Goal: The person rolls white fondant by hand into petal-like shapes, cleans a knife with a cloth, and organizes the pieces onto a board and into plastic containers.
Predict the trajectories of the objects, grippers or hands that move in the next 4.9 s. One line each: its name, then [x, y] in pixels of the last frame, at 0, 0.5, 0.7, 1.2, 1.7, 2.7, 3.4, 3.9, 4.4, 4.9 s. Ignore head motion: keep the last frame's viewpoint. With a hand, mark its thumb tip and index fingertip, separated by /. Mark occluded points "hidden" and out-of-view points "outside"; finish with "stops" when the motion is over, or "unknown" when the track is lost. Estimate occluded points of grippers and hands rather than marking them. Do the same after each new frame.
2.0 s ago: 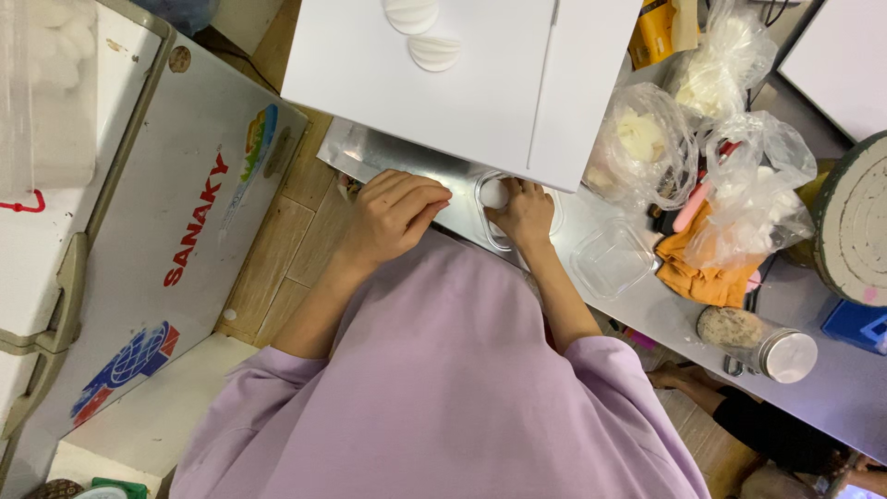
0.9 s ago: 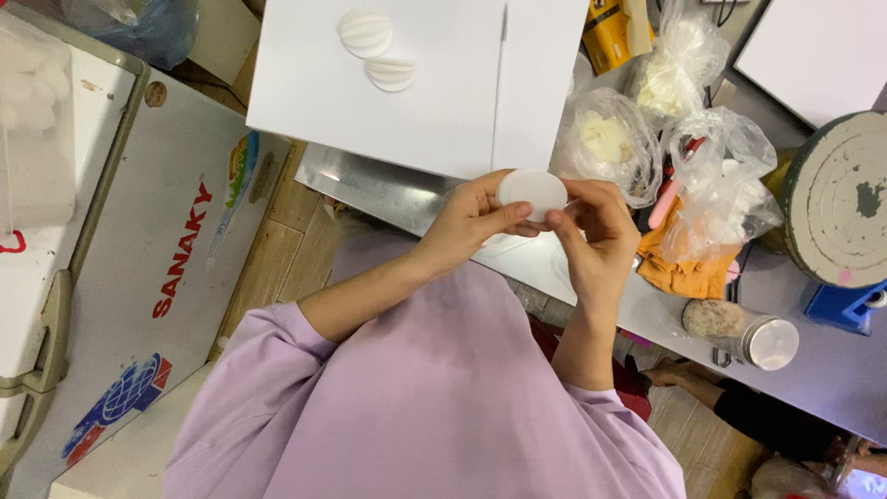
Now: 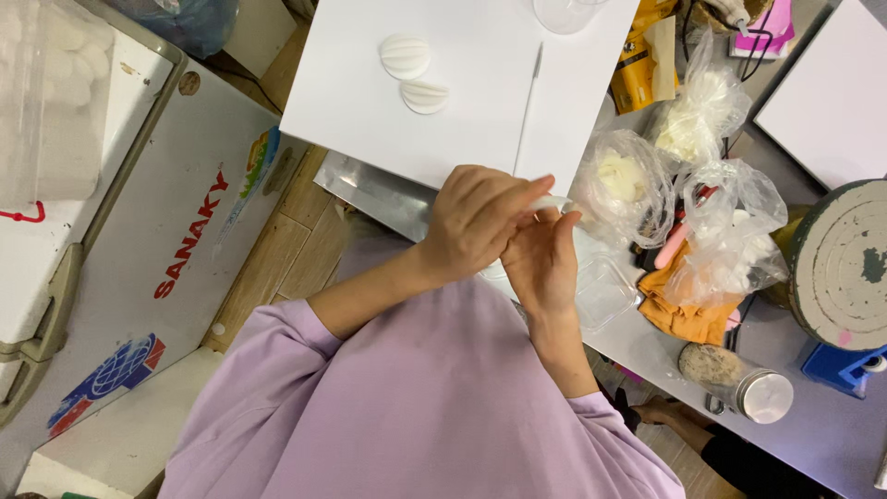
white fondant disc: [546, 204] [537, 251] [541, 250] [535, 247] [534, 225] [522, 217] [518, 220] [503, 214] [502, 207] [497, 204]
left hand: [527, 204]/[543, 174] [529, 284]/[535, 253] [530, 284]/[536, 252] [525, 278]/[532, 249] [525, 256]/[522, 229] [512, 251]/[552, 185] [512, 259]/[546, 190] [504, 211]/[512, 198] [487, 197]/[510, 187] [501, 209]/[492, 183]
right hand: [581, 213]/[534, 202] [568, 261]/[539, 213] [573, 265]/[544, 213] [564, 271]/[530, 212] [563, 262]/[538, 220] [527, 216]/[526, 196] [516, 220]/[518, 210] [497, 216]/[515, 221] [496, 204]/[504, 202] [509, 212]/[517, 208]

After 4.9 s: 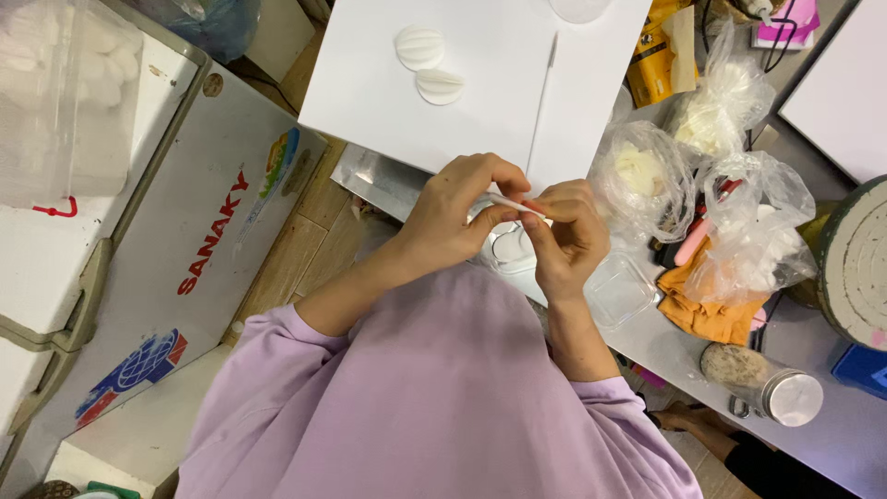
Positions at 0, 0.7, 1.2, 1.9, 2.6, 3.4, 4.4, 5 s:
white fondant disc: [514, 205] [511, 216] [510, 213] [516, 214] [529, 217] [527, 220] [520, 216] [508, 210]
left hand: [519, 210]/[510, 184] [505, 199]/[501, 196] [515, 209]/[490, 199] [507, 203]/[496, 198] [505, 200]/[508, 202] [504, 198]/[511, 201] [506, 209]/[511, 209] [514, 212]/[498, 205]
right hand: [526, 213]/[534, 209] [514, 209]/[523, 210] [511, 211]/[518, 212] [516, 213]/[520, 211] [534, 212]/[543, 214] [530, 216]/[537, 218] [522, 214]/[527, 215] [512, 205]/[516, 205]

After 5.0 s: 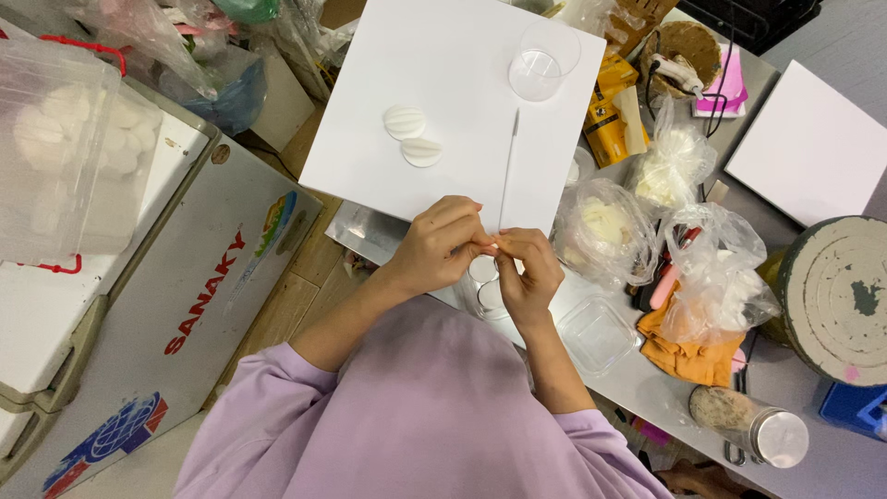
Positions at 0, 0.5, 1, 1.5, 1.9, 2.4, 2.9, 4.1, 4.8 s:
white fondant disc: [492, 247] [415, 219] [430, 162] stops
white fondant disc: hidden hidden hidden hidden hidden [507, 265] [529, 280] [499, 262] [507, 250]
left hand: [496, 247]/[481, 242] [426, 223]/[415, 209] [414, 234]/[406, 218] [455, 261]/[453, 258] [451, 269]/[452, 265] [449, 272]/[448, 268] [514, 296]/[509, 276] [495, 298]/[486, 268] [495, 265]/[488, 243]
right hand: [495, 243]/[499, 242] [450, 220]/[449, 211] [491, 188]/[495, 181] [515, 268]/[515, 256] [479, 271]/[492, 250] [507, 273]/[523, 257] [528, 285]/[562, 271] [518, 282]/[498, 248] [500, 272]/[512, 244]

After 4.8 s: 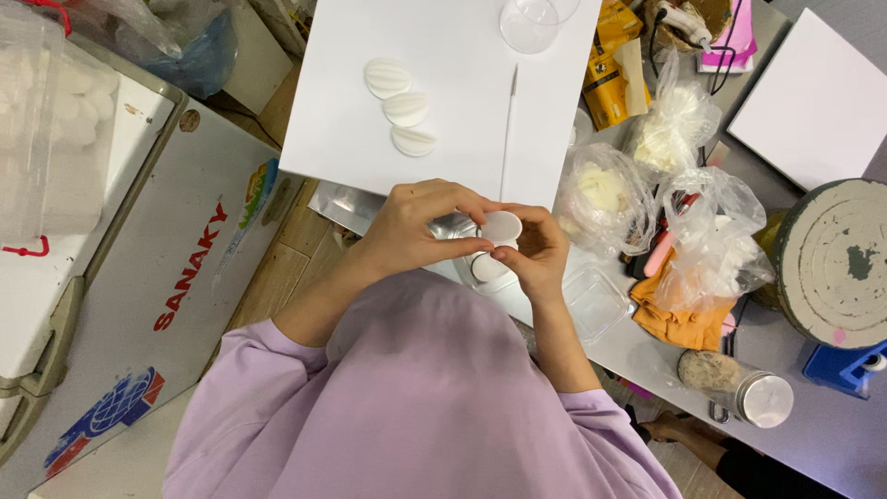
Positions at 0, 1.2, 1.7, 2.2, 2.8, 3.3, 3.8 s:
white fondant disc: [500, 229] [494, 220] [514, 208] [529, 193] [508, 202] [491, 207] [486, 204]
left hand: [488, 246]/[480, 223] [502, 237]/[512, 198] [517, 230]/[530, 183] [514, 192]/[524, 175] [514, 207]/[506, 193] [479, 195]/[477, 194] [475, 196]/[464, 194]
right hand: [494, 251]/[505, 221] [504, 209]/[498, 208] [517, 204]/[509, 199] [529, 188]/[525, 189] [505, 202]/[517, 203] [498, 212]/[510, 204] [489, 209]/[502, 200]

